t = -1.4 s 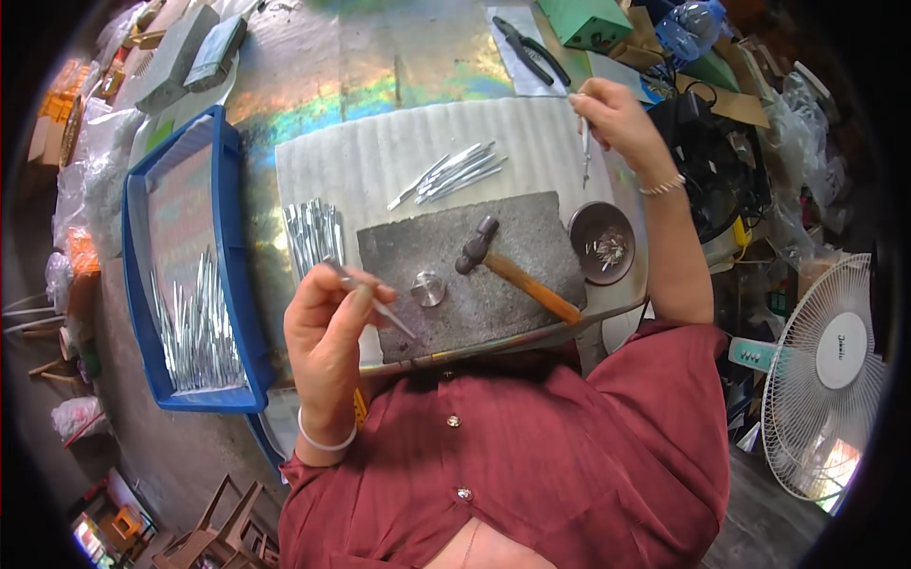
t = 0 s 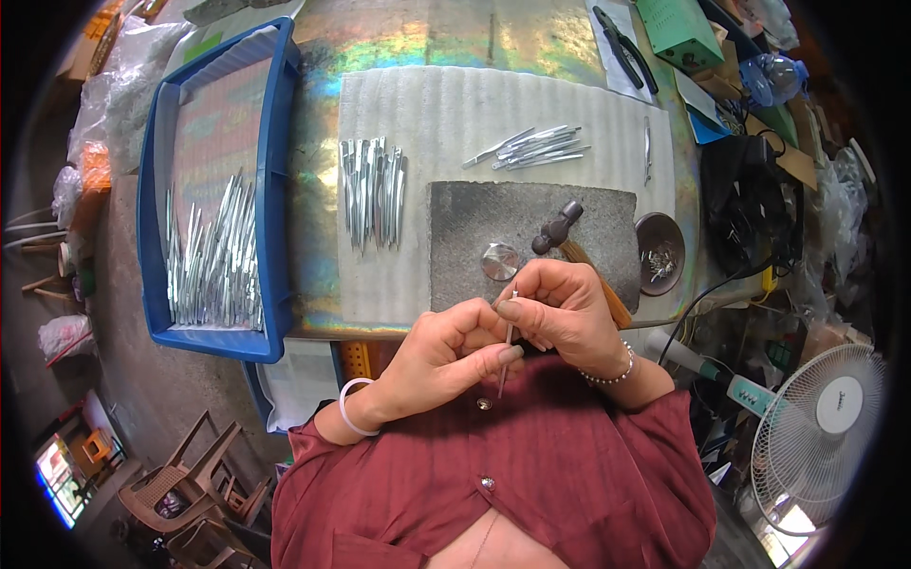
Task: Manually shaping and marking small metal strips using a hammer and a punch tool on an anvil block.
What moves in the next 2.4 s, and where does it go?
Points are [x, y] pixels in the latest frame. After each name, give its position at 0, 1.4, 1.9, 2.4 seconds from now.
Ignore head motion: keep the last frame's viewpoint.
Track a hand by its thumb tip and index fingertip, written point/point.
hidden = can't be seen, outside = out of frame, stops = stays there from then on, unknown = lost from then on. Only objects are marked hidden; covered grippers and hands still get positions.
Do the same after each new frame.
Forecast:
slender silver metal strip: [507, 344] [505, 335] [349, 276] hidden
left hand: [508, 350]/[499, 341] [501, 336]/[504, 327] [336, 260]/[351, 258] [400, 180]/[360, 156]
right hand: [508, 305]/[510, 310] [504, 295]/[505, 299] [468, 345]/[461, 313] [486, 363]/[482, 342]

